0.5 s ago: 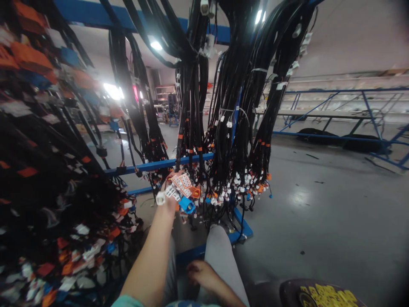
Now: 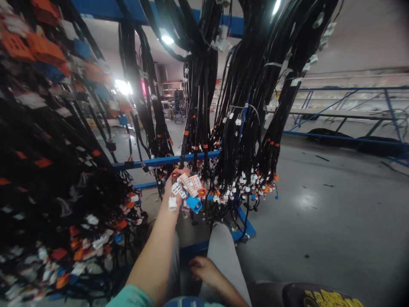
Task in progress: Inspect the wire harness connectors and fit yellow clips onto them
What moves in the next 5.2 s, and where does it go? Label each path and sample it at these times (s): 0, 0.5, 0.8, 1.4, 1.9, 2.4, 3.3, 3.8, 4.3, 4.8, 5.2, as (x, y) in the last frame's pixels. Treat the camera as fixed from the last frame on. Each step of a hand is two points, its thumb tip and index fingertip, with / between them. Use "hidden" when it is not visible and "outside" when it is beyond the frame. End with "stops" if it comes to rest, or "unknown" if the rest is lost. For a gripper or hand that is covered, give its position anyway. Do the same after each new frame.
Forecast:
black wire harness with colored connectors: hidden (190, 186) (182, 214) (189, 221) (190, 225) (193, 230) (196, 232) (197, 233) (197, 232) (194, 226) (195, 223)
right hand: (194, 271)/(189, 267) (193, 270)/(190, 267) (193, 270)/(190, 267) (192, 270)/(190, 266) (196, 259)/(195, 256) (193, 225)/(193, 217) (202, 216)/(199, 214) (199, 222)/(197, 218) (196, 222)/(197, 219) (199, 218)/(196, 209) (201, 217)/(199, 208)

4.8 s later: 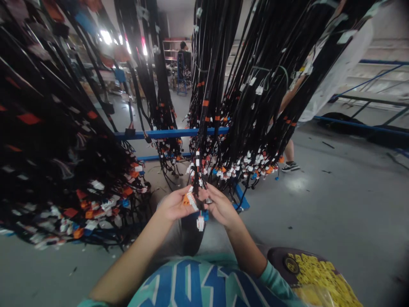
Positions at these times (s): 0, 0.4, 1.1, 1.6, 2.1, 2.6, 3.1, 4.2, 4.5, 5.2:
black wire harness with colored connectors: (197, 198) (199, 195) (194, 192) (170, 195) (159, 197) (162, 198) (161, 200) (236, 219) (244, 221) (224, 198)
black wire harness with colored connectors: hidden hidden hidden hidden (210, 171) (206, 188) hidden (208, 187) (209, 206) (195, 213)
left hand: (192, 187)/(200, 188) (192, 183)/(202, 183) (184, 180)/(192, 180) (173, 200)/(173, 197) (160, 206)/(163, 201) (165, 202)/(168, 196) (165, 202)/(168, 198) (200, 170)/(203, 173) (211, 187)/(214, 190) (205, 197)/(201, 193)
right hand: (205, 191)/(201, 183) (207, 190)/(203, 182) (205, 184)/(200, 182) (198, 194)/(194, 189) (208, 165)/(209, 163) (208, 167)/(202, 176) unknown

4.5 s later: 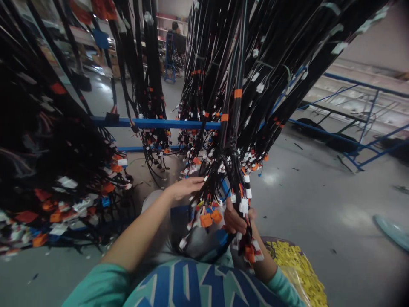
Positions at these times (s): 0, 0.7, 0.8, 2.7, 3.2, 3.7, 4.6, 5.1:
black wire harness with colored connectors: (243, 220) (220, 197) (220, 196) (235, 194) (227, 192) (228, 192) (229, 207) (222, 203)
black wire harness with colored connectors: (206, 205) (192, 214) (192, 213) (184, 170) (181, 175) (178, 181) (205, 216) (197, 209)
left hand: (209, 186)/(210, 188) (204, 197)/(198, 192) (206, 196)/(199, 191) (179, 154)/(179, 150) unknown
right hand: (250, 216)/(229, 211) (215, 197)/(217, 183) (214, 196)/(218, 182) (248, 206)/(242, 207) (233, 203)/(227, 205) (232, 204)/(227, 208) (250, 161)/(246, 159) (224, 159)/(210, 167)

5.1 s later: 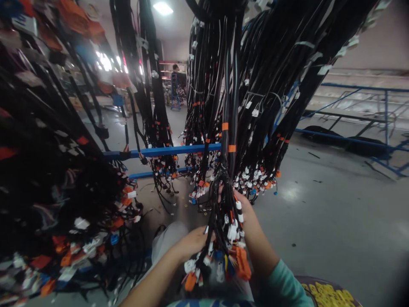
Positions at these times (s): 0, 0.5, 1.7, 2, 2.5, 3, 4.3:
black wire harness with colored connectors: (235, 239) (235, 222) (207, 280) (230, 285) (222, 285) hidden hidden
black wire harness with colored connectors: (208, 247) (211, 228) (183, 291) (193, 273) (190, 294) (206, 248) (228, 208)
right hand: (230, 187)/(218, 195) (229, 185)/(220, 190) (206, 259)/(199, 237) (219, 253)/(213, 239) (212, 249)/(208, 237) (221, 237)/(215, 227) (241, 220)/(240, 213)

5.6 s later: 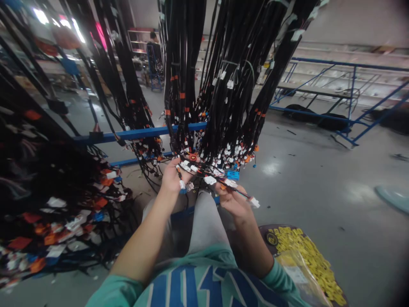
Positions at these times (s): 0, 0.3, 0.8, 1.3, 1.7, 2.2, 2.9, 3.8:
black wire harness with colored connectors: (210, 177) (209, 181) (204, 191) (201, 192) (202, 192) (201, 193) (168, 184) (177, 168)
left hand: (183, 159)/(190, 152) (182, 161)/(191, 152) (182, 166)/(192, 156) (180, 165)/(189, 156) (179, 166)/(189, 157) (180, 169)/(189, 161) (170, 175)/(167, 172) (166, 201)/(169, 201)
right hand: (223, 185)/(223, 178) (224, 183)/(221, 180) (223, 185)/(216, 173) (222, 183)/(214, 173) (223, 184)/(215, 173) (221, 185)/(213, 175) (198, 217)/(193, 213) (218, 176)/(217, 175)

